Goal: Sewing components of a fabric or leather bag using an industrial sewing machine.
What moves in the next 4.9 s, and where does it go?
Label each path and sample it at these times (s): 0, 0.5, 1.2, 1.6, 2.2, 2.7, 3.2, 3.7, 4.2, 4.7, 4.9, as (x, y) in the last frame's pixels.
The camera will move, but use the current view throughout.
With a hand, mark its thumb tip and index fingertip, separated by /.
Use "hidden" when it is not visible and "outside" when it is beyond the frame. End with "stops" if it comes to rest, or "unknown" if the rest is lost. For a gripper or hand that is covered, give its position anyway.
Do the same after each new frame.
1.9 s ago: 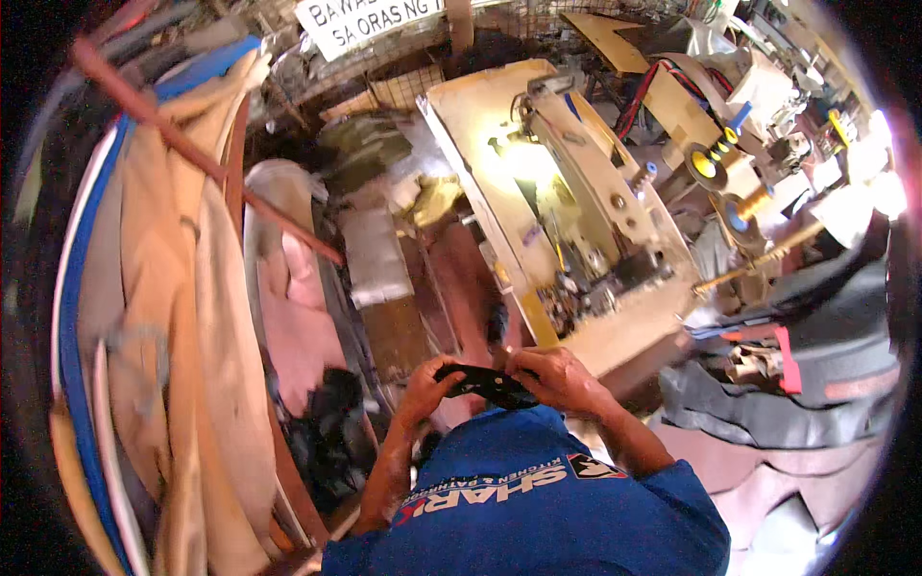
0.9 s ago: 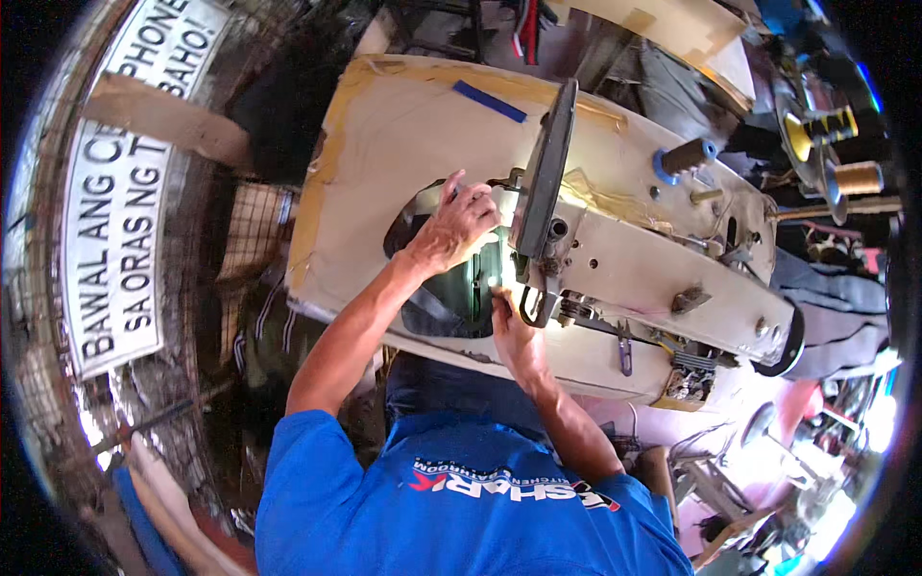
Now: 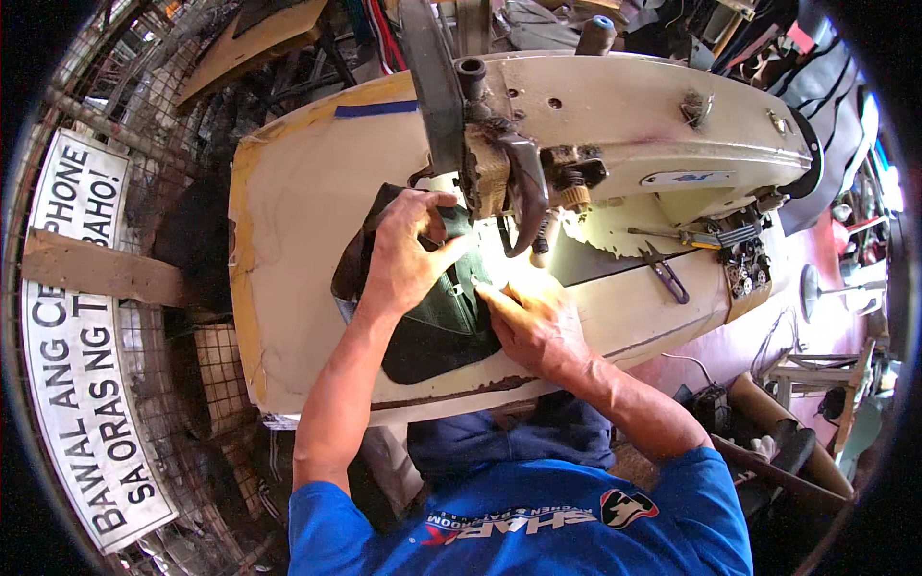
black zippered bag piece: (429, 295) (427, 291) (422, 292) (422, 290) (418, 279) stops
left hand: (465, 239)/(459, 204) (454, 248)/(451, 226) (454, 251)/(449, 235) (457, 252)/(452, 237) (463, 287)/(465, 236) (464, 286)/(465, 235) (460, 287)/(462, 245) (454, 276)/(456, 237) (450, 301)/(463, 279) (455, 306)/(464, 286) (457, 302)/(468, 284)
right hand: (499, 310)/(485, 294) (501, 318)/(486, 295) (504, 329)/(491, 298) (507, 327)/(489, 294) (512, 334)/(498, 298) (510, 332)/(498, 296) (510, 335)/(494, 291) (506, 327)/(491, 285) (513, 326)/(491, 295) stops

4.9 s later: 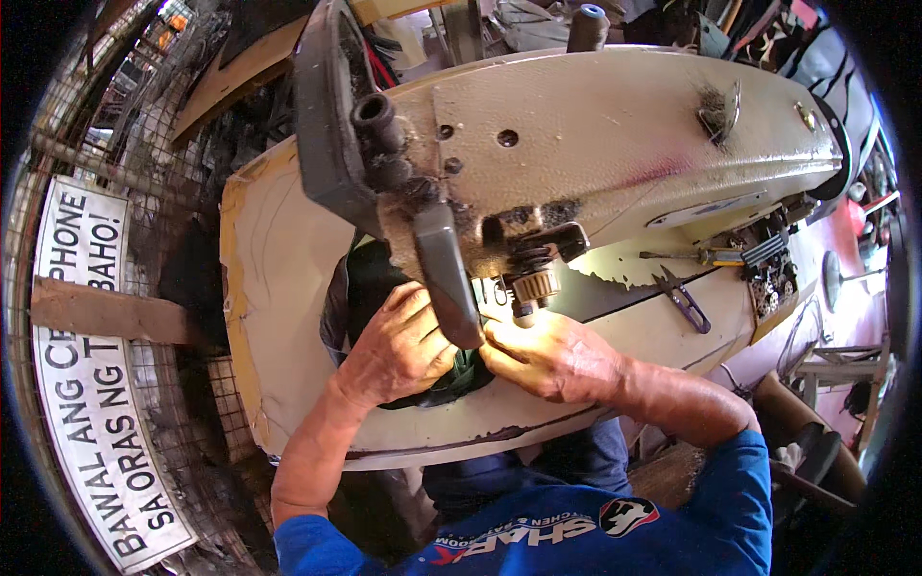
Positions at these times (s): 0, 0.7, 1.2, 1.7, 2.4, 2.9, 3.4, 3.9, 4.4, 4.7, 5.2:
black zippered bag piece: (406, 320) (399, 307) (398, 307) (395, 298) (396, 291) (394, 286) (392, 287) (390, 283) (388, 280) (384, 282) (384, 273)
left hand: (454, 345)/(464, 326) (459, 335)/(451, 317) (457, 332)/(468, 306) (449, 321)/(464, 294) (463, 334)/(466, 298) (457, 327)/(460, 293) (458, 331)/(460, 301) (458, 326)/(464, 291) (457, 314)/(462, 282) (454, 309)/(458, 266) (478, 355)/(475, 307)
right hand: (515, 374)/(489, 350) (517, 367)/(495, 345) (516, 367)/(496, 348) (522, 358)/(494, 341) (525, 357)/(501, 338) (514, 360)/(482, 335) (517, 362)/(485, 334) (529, 350)/(498, 326) (735, 294)/(744, 267) (742, 288)/(764, 259) (742, 288)/(764, 260)

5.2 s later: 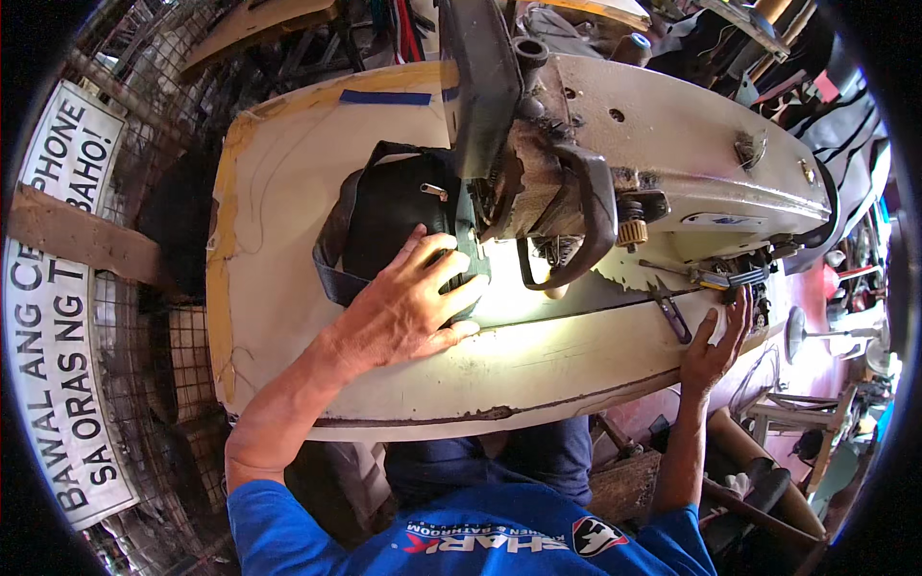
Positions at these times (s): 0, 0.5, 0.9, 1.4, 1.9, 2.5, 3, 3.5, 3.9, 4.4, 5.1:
black zippered bag piece: (403, 230) (402, 227) (399, 228) (400, 228) (394, 220) (316, 253) (370, 326) (370, 326) (370, 326) (384, 336) (381, 377)
purple thread snips: (671, 312) (671, 312) (671, 312) (671, 312) (671, 312) (671, 312) (668, 319) (483, 333) (473, 307) (498, 357) (488, 335)
black sewing machine handwheel: (827, 206) (827, 206) (827, 206) (827, 206) (820, 198) (805, 194) (829, 215) stops
left hand: (473, 333)/(480, 284) (474, 333)/(484, 280) (471, 322)/(482, 280) (469, 318)/(478, 286) (478, 267)/(470, 179) (364, 289)/(365, 242) (402, 288)/(392, 281) (448, 281)/(442, 271) (458, 279)/(456, 269) (386, 254)/(378, 234) (389, 290)/(393, 269)
right hand: (719, 312)/(743, 289) (720, 312)/(742, 286) (719, 313)/(736, 288) (755, 300)/(782, 277) (822, 182)/(821, 160) (797, 131)/(800, 119) (656, 320)/(666, 291) (475, 331)/(475, 323) (449, 305)/(452, 305) (478, 342)/(486, 338) (474, 331)/(483, 332)

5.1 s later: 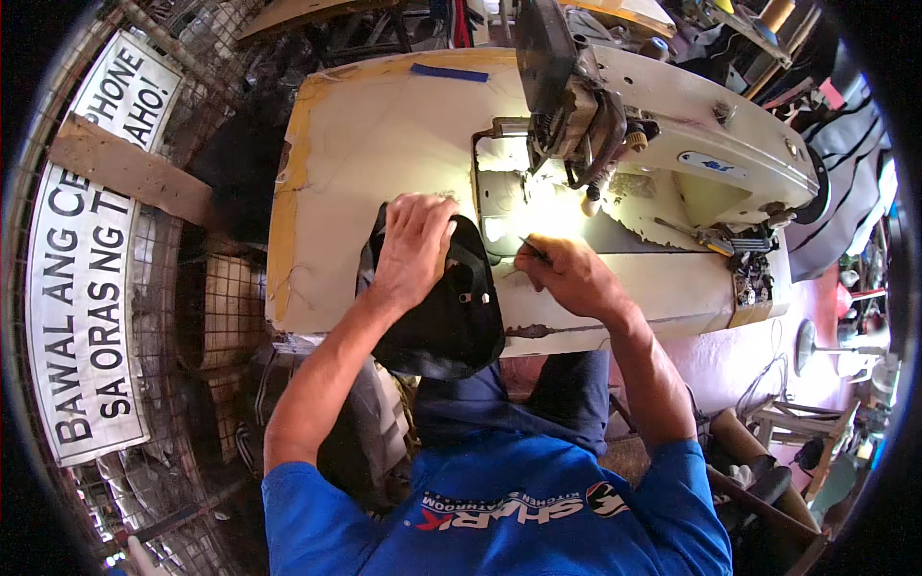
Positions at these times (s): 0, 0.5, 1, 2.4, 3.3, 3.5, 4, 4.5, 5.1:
black zippered bag piece: (435, 295) (460, 277) (471, 280) (428, 259) (417, 220) (422, 220) (422, 240) (438, 259) (456, 281)
purple thread snips: (536, 253) (579, 251) (557, 270) (646, 254) (660, 264) stops
left hand: (448, 224)/(456, 203) (536, 260)/(538, 249) (540, 245)/(529, 235) (462, 334)/(483, 288) (394, 279)/(383, 235) (371, 274)/(366, 230) (380, 292)/(368, 261) (430, 196)/(462, 183) (473, 198)/(488, 174)
right hand: (518, 263)/(525, 267) (561, 258)/(569, 259) (546, 278)/(552, 257) (645, 257)/(653, 234) (484, 342)/(479, 313) (480, 305)/(480, 287) (498, 269)/(500, 234) (520, 267)/(513, 234) (523, 285)/(530, 280)

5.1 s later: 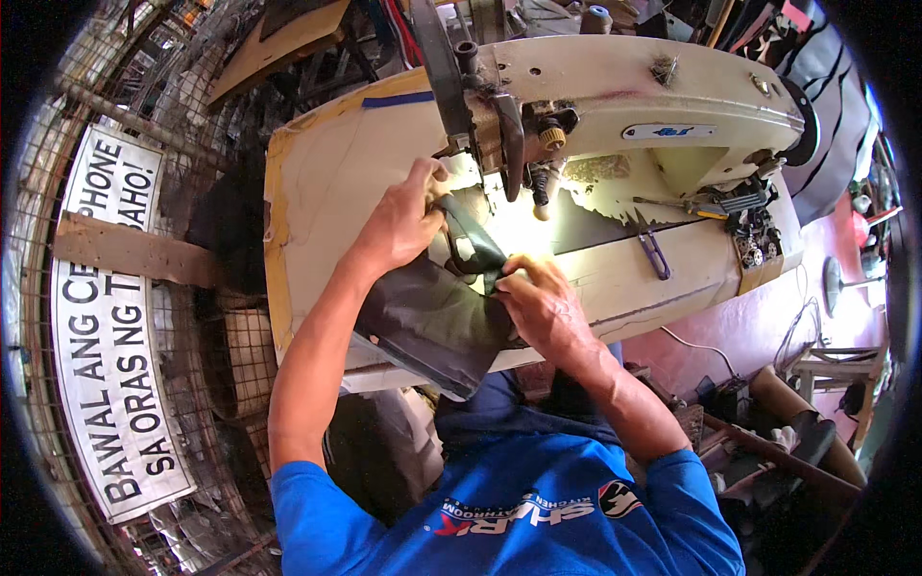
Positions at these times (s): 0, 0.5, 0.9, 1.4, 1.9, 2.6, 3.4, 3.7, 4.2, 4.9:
black zippered bag piece: (436, 307) (467, 314) (484, 315) (483, 295) (492, 314) (495, 302) (499, 285) (499, 282) stops
left hand: (441, 220)/(449, 193) (464, 259)/(481, 227) (463, 225)/(474, 225) (457, 213)/(447, 194) (485, 277)/(495, 252) (485, 246)/(480, 231) (486, 237)/(482, 225) (482, 240)/(486, 230) (470, 255)/(482, 237) (469, 246)/(475, 228)
right hand: (505, 297)/(510, 291) (518, 274)/(516, 257) (508, 249)/(514, 231) (517, 238)/(537, 232) (527, 234)/(535, 239) (526, 235)/(533, 239) (535, 237)/(541, 228) (538, 237)/(546, 227) (542, 244)/(558, 237) (545, 249)/(557, 241)

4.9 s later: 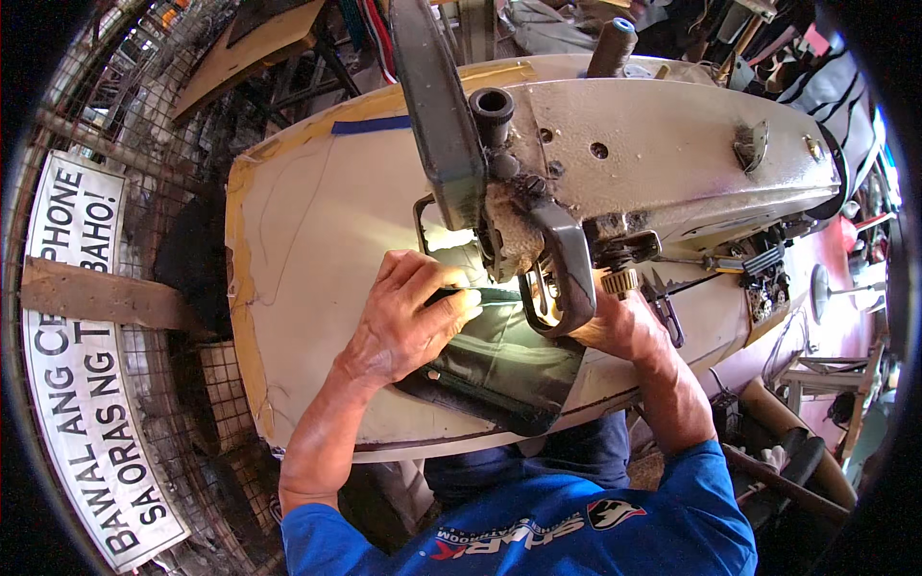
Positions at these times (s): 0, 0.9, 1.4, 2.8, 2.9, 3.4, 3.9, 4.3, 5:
black zippered bag piece: (493, 356) (489, 360) (490, 362) (485, 378) (484, 379) (477, 390) (456, 362) (446, 337) (444, 320)
left hand: (464, 314)/(473, 298) (476, 308)/(465, 301) (475, 309)/(462, 304) (482, 331)/(495, 308) (480, 333)/(497, 311) (468, 337)/(484, 313) (453, 297)/(469, 276) (463, 258)/(464, 248) (484, 224)/(492, 199)
right hand: (552, 316)/(566, 307) (533, 318)/(545, 290) (529, 323)/(541, 304) (537, 341)/(535, 329) (533, 350)/(531, 336) (520, 356)/(527, 346) (505, 325)/(510, 319) (501, 314)/(507, 316) (504, 313)/(507, 311)

